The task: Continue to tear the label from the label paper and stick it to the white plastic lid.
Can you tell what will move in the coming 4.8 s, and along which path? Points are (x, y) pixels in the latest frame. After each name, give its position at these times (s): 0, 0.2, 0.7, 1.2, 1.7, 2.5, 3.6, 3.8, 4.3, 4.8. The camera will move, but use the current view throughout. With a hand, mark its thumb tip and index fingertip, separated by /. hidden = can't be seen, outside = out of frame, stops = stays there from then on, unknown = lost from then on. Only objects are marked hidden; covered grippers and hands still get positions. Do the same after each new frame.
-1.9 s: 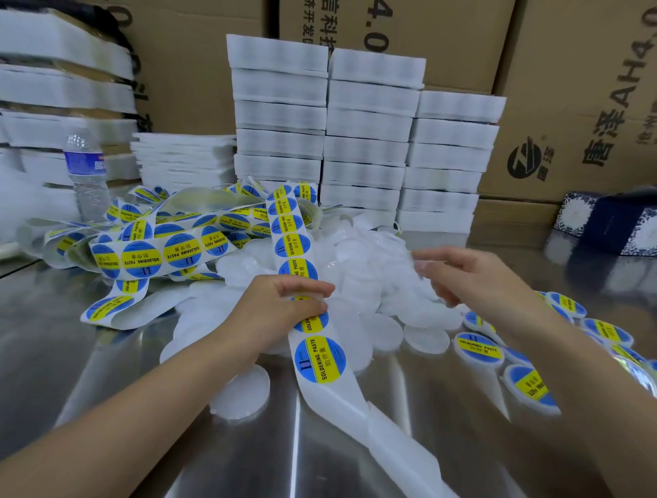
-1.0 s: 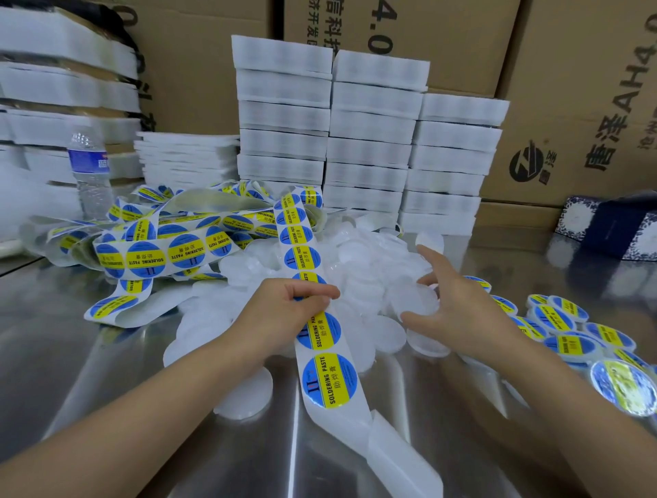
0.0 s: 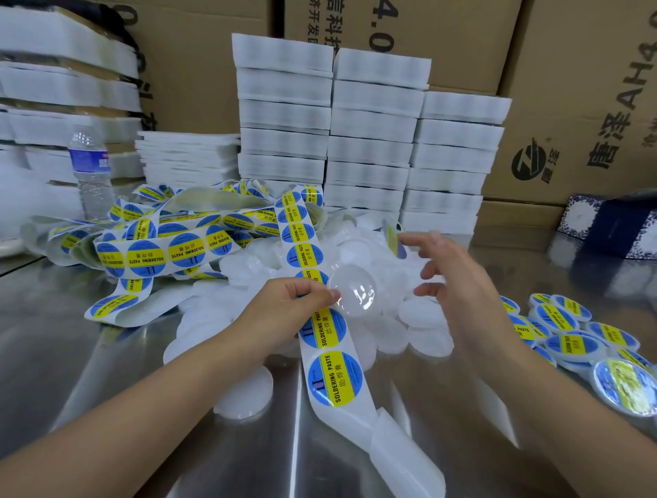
long strip of label paper: (321, 318) (322, 318) (323, 319) (322, 319) (321, 319) (344, 346) (316, 311) (316, 310) (316, 311) (317, 316)
round white plastic lid: (354, 290) (354, 288) (355, 285) (352, 285) (350, 284) (371, 314) (503, 331) (506, 334) (510, 339) (510, 339)
round blue and yellow label: (391, 237) (374, 266) (355, 282) (352, 284) (349, 284) (370, 313) (502, 330) (506, 333) (510, 338) (510, 338)
round blue and yellow label: (335, 379) (335, 379) (339, 378) (337, 376) (335, 376) (365, 407) (332, 370) (332, 369) (331, 372) (342, 361)
round blue and yellow label: (323, 328) (324, 327) (325, 326) (324, 324) (322, 323) (347, 351) (321, 321) stops
left hand: (339, 289)/(341, 300) (339, 287)/(341, 298) (342, 287)/(349, 300) (339, 284)/(345, 298) (336, 283)/(346, 291) (356, 316)/(361, 328) (325, 295)/(327, 257) (325, 294)/(325, 257) (324, 296)/(324, 262) (323, 301)/(323, 267)
right hand: (419, 232)/(393, 240) (433, 234)/(380, 264) (411, 244)/(365, 273) (405, 248)/(362, 276) (397, 259)/(368, 256) (346, 334)/(349, 293) (472, 278)/(521, 309) (481, 294)/(523, 312) (365, 320)/(374, 316) (338, 351)/(327, 326)

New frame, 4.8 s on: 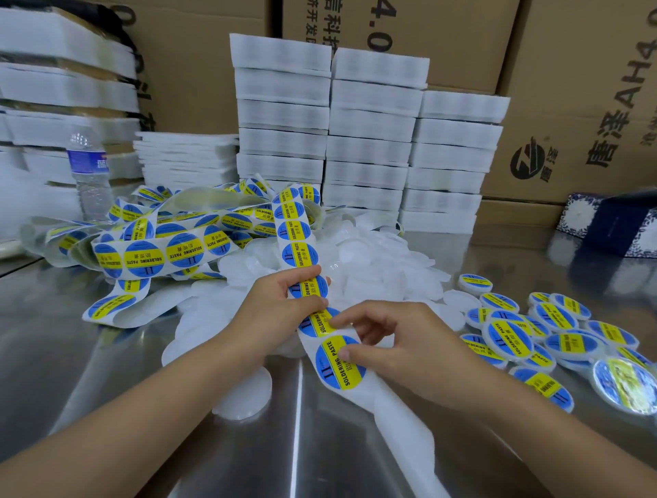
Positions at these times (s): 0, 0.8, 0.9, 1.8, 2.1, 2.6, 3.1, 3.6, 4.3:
round white plastic lid: (461, 302) (461, 302) (461, 302) (461, 302) (461, 302) (461, 302) (457, 302) (454, 302) (376, 278)
round blue and yellow label: (341, 361) (344, 361) (344, 360) (341, 368) (338, 367) (334, 370) (433, 234) (460, 251) (398, 221)
round blue and yellow label: (319, 322) (321, 325) (321, 324) (319, 326) (317, 321) (315, 321) (310, 326) (309, 327) (314, 334)
left hand: (322, 301)/(322, 267) (323, 301)/(325, 267) (323, 301)/(324, 266) (322, 303)/(323, 267) (319, 302)/(318, 266) (313, 304)/(317, 267) (312, 304)/(319, 264) (313, 302)/(320, 264) (324, 304)/(339, 287)
right hand: (337, 351)/(326, 326) (340, 345)/(335, 340) (340, 342)/(336, 339) (339, 344)/(341, 350) (338, 349)/(342, 348) (343, 368)/(353, 362) (439, 268)/(431, 242) (463, 292)/(449, 250) (386, 284)/(392, 233)

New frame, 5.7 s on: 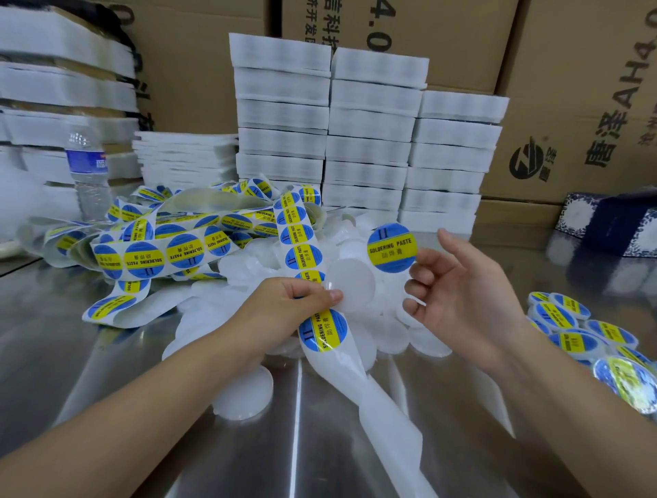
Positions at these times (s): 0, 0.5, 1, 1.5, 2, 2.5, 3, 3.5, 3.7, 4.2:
long strip of label paper: (320, 322) (325, 324) (324, 323) (323, 322) (328, 328) (335, 333) (335, 335) (335, 336) (337, 336) (338, 330)
round white plastic lid: (350, 284) (355, 284) (352, 283) (349, 282) (358, 295) (367, 311) (370, 317) (368, 322) (378, 315) (493, 294)
round blue and yellow label: (392, 247) (356, 284) (353, 284) (350, 283) (358, 295) (367, 309) (370, 314) (368, 322) (378, 314) (493, 293)
round blue and yellow label: (323, 330) (327, 331) (326, 329) (325, 327) (330, 336) (340, 357) (342, 363) (342, 365) (344, 365) (346, 356)
left hand: (342, 291)/(342, 307) (347, 294)/(350, 308) (345, 293)/(349, 307) (345, 291)/(344, 306) (348, 305)/(345, 317) (367, 347)/(357, 338) (378, 351)/(364, 333) (381, 355)/(361, 338) (378, 348)/(366, 336) (342, 331)/(372, 315)
right hand: (436, 233)/(416, 260) (403, 253)/(377, 286) (397, 256)/(373, 286) (399, 257)/(369, 281) (388, 261)/(371, 284) (346, 310)/(345, 303) (343, 305)/(350, 323) (363, 284)/(370, 331) (374, 274)/(382, 320) (499, 264)/(511, 299)

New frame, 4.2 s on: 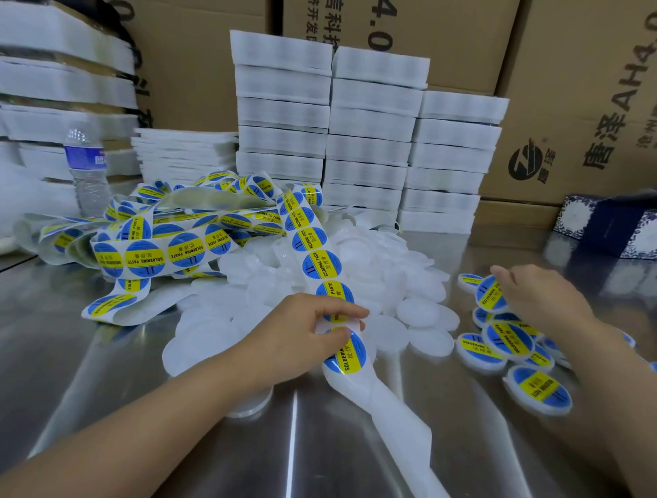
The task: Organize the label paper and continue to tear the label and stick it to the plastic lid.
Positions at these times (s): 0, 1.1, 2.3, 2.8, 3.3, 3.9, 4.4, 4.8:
long strip of label paper: (339, 329) (339, 279) (313, 266) (352, 246) (279, 294) (299, 277) (332, 304) (289, 298)
round white plastic lid: (493, 294) (469, 300) stops
round blue and yellow label: (493, 293) (468, 299) stops
round blue and yellow label: (346, 354) (373, 370) (350, 405) hidden hidden hidden hidden hidden
left hand: (342, 330)/(372, 314) (303, 190)/(313, 195) (256, 67)/(260, 79) (270, 184)/(279, 176) (246, 191)/(241, 171) (320, 192)/(322, 195) (315, 212)/(327, 206) (297, 167)/(311, 182)
right hand: (499, 264)/(510, 299) (350, 293)/(331, 304) (357, 405)/(337, 402) (403, 336)/(358, 312) (415, 253)/(372, 259) (308, 297)/(316, 281) (338, 295)/(314, 274) (300, 375)/(262, 347)

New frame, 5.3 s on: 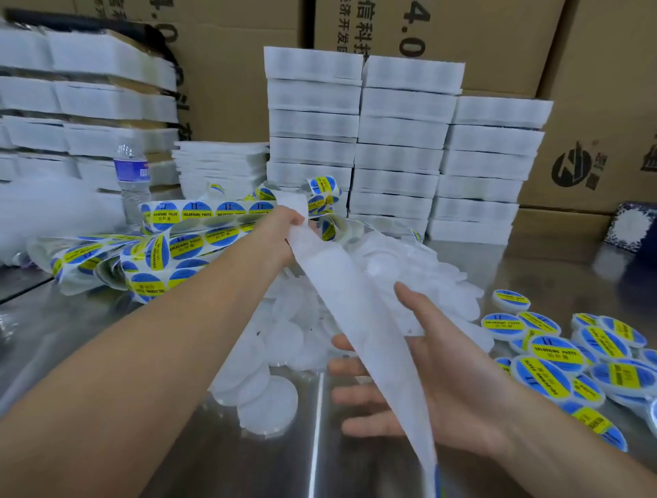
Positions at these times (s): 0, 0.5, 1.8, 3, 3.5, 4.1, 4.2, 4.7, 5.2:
long strip of label paper: (361, 313) (372, 306) (382, 323) (359, 341) (346, 367) (334, 357) (330, 341) (316, 313) (321, 334)
round blue and yellow label: hidden hidden (397, 356) (352, 375) (316, 429) (336, 427) (342, 410) (399, 282) (384, 285)
left hand: (303, 224)/(308, 221) (319, 205)/(350, 224) (387, 311)/(395, 324) (361, 327)/(376, 294) (367, 345)/(400, 340) (340, 328)/(369, 329) (332, 312)/(358, 313) (334, 288)/(333, 294) (358, 310)/(346, 312)
right hand: (386, 295)/(325, 348) (371, 362)/(338, 342) (345, 400)/(365, 287) (359, 360)/(359, 357) (329, 403)/(334, 413) (344, 403)/(346, 410) (353, 398)/(357, 401) (411, 306)/(408, 290) (365, 386)/(375, 288)

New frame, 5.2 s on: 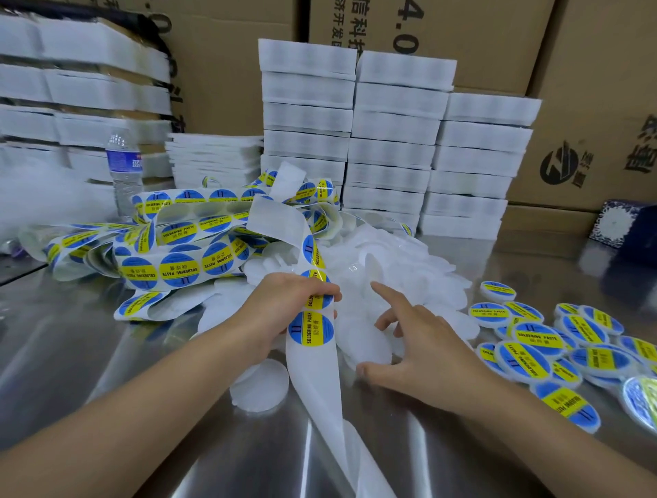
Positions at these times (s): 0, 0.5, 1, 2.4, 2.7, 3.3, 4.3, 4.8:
long strip of label paper: (312, 318) (318, 330) (318, 330) (316, 329) (316, 327) (320, 332) (336, 344) (336, 347)
round white plastic lid: (366, 349) (379, 309) (365, 294) (364, 294) (362, 291) (369, 295) (388, 311) (391, 318)
round blue and yellow label: (374, 271) (396, 229) (384, 249) (364, 289) (363, 288) (370, 298) (389, 311) (389, 323)
left hand: (348, 294)/(337, 298) (355, 286)/(355, 306) (356, 294)/(357, 308) (354, 287)/(358, 301) (351, 286)/(355, 300) (360, 294)/(363, 306) (373, 294)/(379, 330) (388, 319)/(383, 333)
right hand: (355, 367)/(366, 274) (362, 336)/(388, 251) (399, 291)/(394, 264) (402, 277)/(378, 293) (403, 277)/(376, 290) (425, 280)/(400, 287) (360, 320)/(369, 288) (373, 295)/(377, 300)

